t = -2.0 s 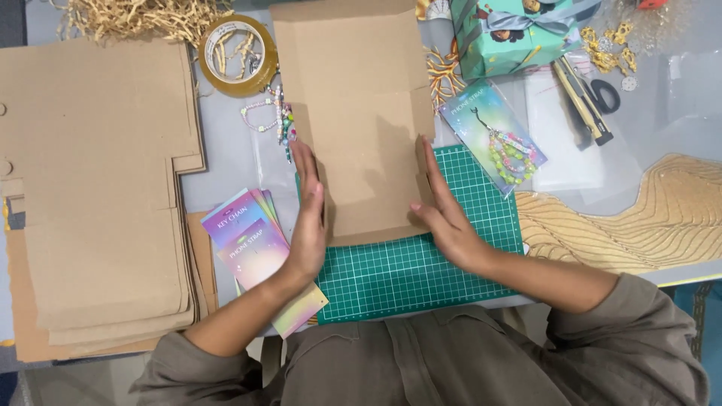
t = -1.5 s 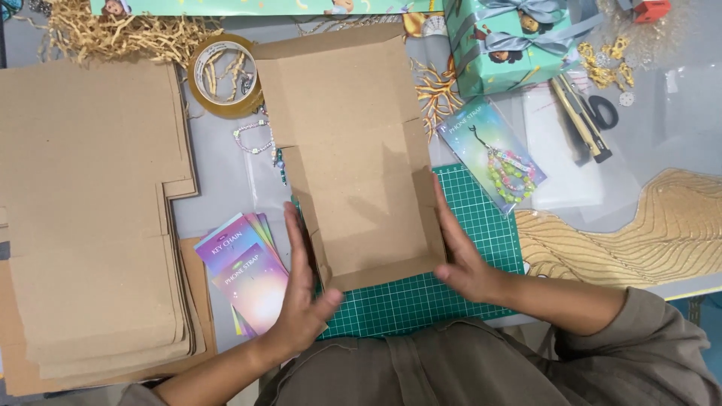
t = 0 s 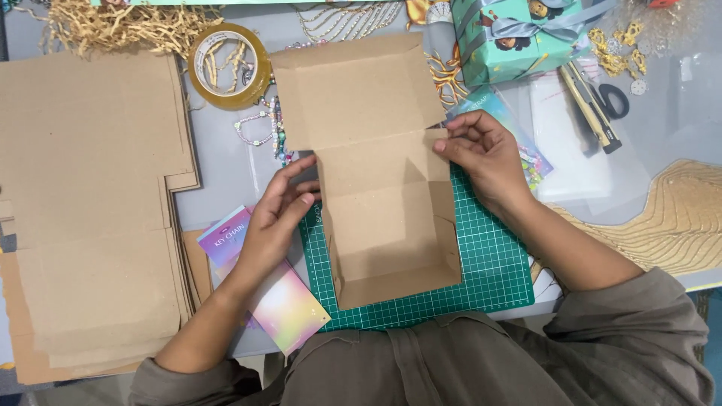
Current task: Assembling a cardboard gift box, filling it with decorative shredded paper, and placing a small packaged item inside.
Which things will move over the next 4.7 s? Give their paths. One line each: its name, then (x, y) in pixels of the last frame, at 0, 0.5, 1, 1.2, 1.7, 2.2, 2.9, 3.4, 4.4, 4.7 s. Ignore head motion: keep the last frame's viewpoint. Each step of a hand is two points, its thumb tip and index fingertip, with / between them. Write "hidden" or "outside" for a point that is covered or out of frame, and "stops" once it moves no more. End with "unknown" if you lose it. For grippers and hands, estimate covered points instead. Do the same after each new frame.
brown cardboard gift box: (375, 175) (371, 165) (369, 168) (367, 169) (368, 169) (360, 171) (354, 172) (361, 167) (364, 180) (364, 178)
left hand: (310, 198)/(310, 159) (324, 188)/(309, 151) (321, 193)/(309, 148) (324, 193)/(308, 149) (323, 194)/(310, 149) (361, 185)/(383, 172) (406, 166)/(415, 167) (284, 160)/(286, 146) (309, 175)/(307, 158) (319, 196)/(314, 161)
right hand: (438, 146)/(450, 126) (427, 153)/(426, 131) (422, 173)/(420, 130) (421, 169)/(424, 127) (424, 160)/(427, 126) (430, 187)/(428, 162) (439, 198)/(429, 179) (441, 149)/(429, 148) (436, 165)/(424, 140) (431, 168)/(423, 151)

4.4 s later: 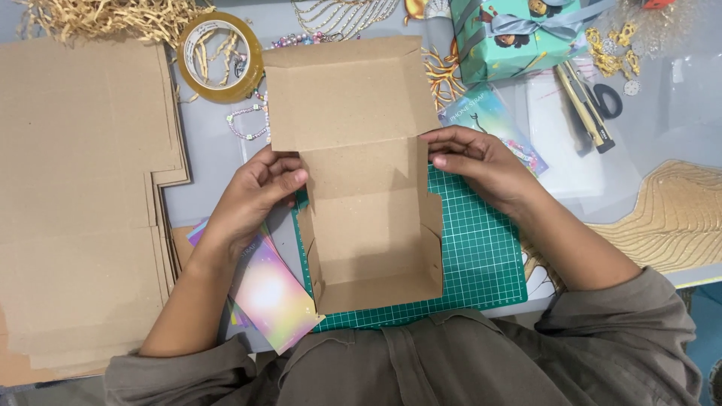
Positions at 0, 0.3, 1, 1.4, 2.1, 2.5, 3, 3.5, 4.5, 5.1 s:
left hand: (305, 172)/(303, 154) (316, 194)/(309, 158) (315, 196)/(309, 153) (315, 202)/(316, 155) (316, 201)/(317, 157) (318, 215)/(321, 174) (306, 199)/(287, 135) (301, 195)/(277, 136) (396, 148)/(405, 152) (412, 175)/(412, 188)
right hand: (434, 164)/(422, 138) (429, 167)/(421, 149) (430, 177)/(424, 148) (443, 181)/(434, 157) (445, 175)/(439, 166) (445, 176)/(441, 170) (442, 175)/(439, 162) (439, 178)/(424, 166) (437, 176)/(424, 170) (435, 187)/(429, 171)

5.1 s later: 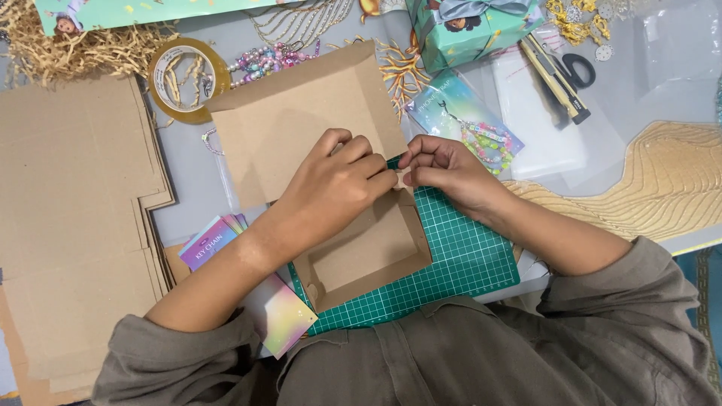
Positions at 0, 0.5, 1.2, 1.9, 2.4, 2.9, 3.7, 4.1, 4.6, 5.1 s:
brown cardboard gift box: (329, 184) (332, 188) (330, 188) (331, 190) (330, 188) (327, 189) (327, 199) stops
left hand: (379, 171)/(379, 183) (379, 167)/(379, 182) (376, 167)/(382, 177) (382, 179)/(387, 183) (371, 179)/(381, 179) (369, 178)/(379, 179) (369, 199)/(378, 203) (369, 197)/(380, 202) (369, 198)/(381, 202) (374, 195)/(381, 203)
right hand: (408, 180)/(400, 165) (404, 180)/(399, 165) (410, 180)/(400, 168) (411, 182)/(401, 169) (409, 176)/(405, 170) (399, 182)/(388, 175) (399, 196)/(391, 196) (397, 195)/(387, 197) (400, 190)/(386, 197) (399, 188)/(386, 199)

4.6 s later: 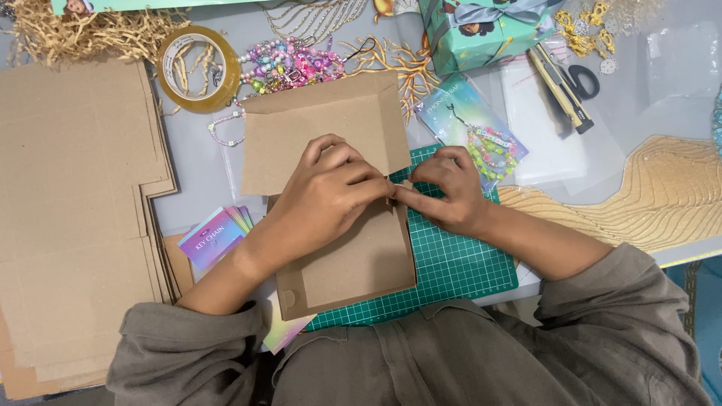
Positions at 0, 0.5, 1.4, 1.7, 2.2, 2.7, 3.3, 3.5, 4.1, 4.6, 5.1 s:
left hand: (378, 190)/(390, 194) (383, 187)/(390, 195) (391, 192)/(392, 192) (390, 189)/(391, 193) (385, 194)/(387, 195) (393, 195)/(385, 198) (389, 189)/(378, 195) (387, 192)/(381, 197) (382, 198)/(378, 193) (391, 211)/(385, 202) (382, 219)/(377, 211)
right hand: (407, 184)/(394, 191) (407, 182)/(393, 192) (406, 191)/(395, 193) (401, 196)/(392, 205) (400, 206)/(395, 200) (397, 211)/(397, 208) (399, 200)/(401, 206) (398, 199)/(400, 205) (412, 203)/(398, 199) (396, 203)/(405, 207) (399, 210)/(392, 206)

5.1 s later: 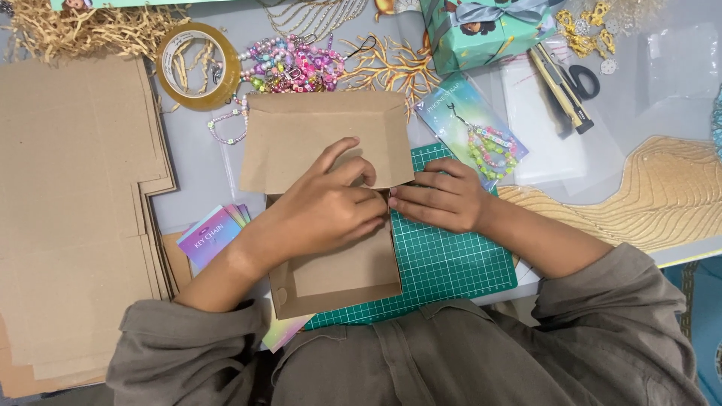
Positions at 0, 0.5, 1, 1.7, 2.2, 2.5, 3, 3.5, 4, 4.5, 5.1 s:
brown cardboard gift box: (332, 197) (339, 197) (343, 174) (348, 177) (356, 180) stops
left hand: (382, 219)/(377, 211) (297, 191)/(290, 190) (269, 214)/(283, 177) (280, 210)/(278, 207) (288, 194)/(294, 204) (294, 195)/(299, 205) (292, 194)/(294, 207) (293, 193)/(296, 206) stops
right hand: (399, 211)/(392, 206) (395, 208)/(390, 204) (403, 174)/(417, 169) (300, 183)/(300, 183) (301, 190)/(313, 188) (301, 194)/(310, 192) (295, 195)/(310, 193) (293, 195)/(308, 195) (291, 191)/(314, 192) (300, 186)/(306, 186) (292, 203)/(298, 201)

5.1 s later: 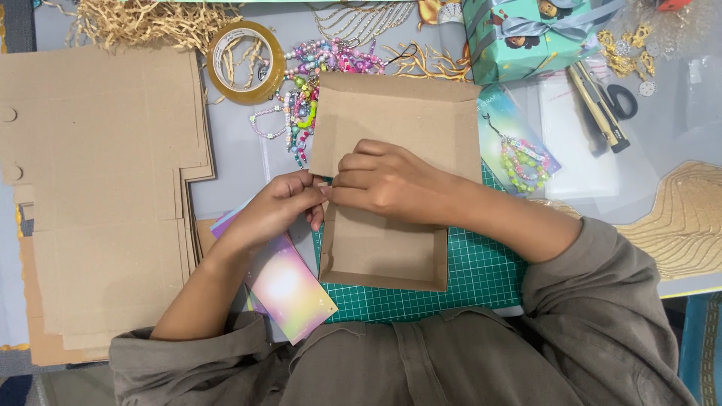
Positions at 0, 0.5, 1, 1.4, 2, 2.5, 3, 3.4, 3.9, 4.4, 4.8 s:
brown cardboard gift box: (390, 184) (389, 188) (390, 188) (391, 195) (383, 172) (380, 160) (379, 176) (381, 175) (393, 174) (385, 174) (381, 185)
left hand: (327, 190)/(332, 201) (322, 198)/(329, 203) (335, 208)/(321, 220) (332, 220)/(314, 246) (343, 209)/(315, 233) (291, 161)/(311, 141) (333, 164)/(316, 157) (333, 168)/(316, 158) (309, 113)/(294, 90) (306, 116)/(281, 77) (316, 115)/(308, 97)
right hand: (332, 197)/(337, 196) (336, 204)/(339, 202) (354, 202)/(344, 200) (452, 188)/(482, 206) (451, 170)/(480, 143) (468, 116)/(453, 104) (442, 154)/(433, 127) (450, 107)/(434, 100) (487, 50)/(475, 53) (478, 60)/(454, 40) (429, 95)/(427, 90)

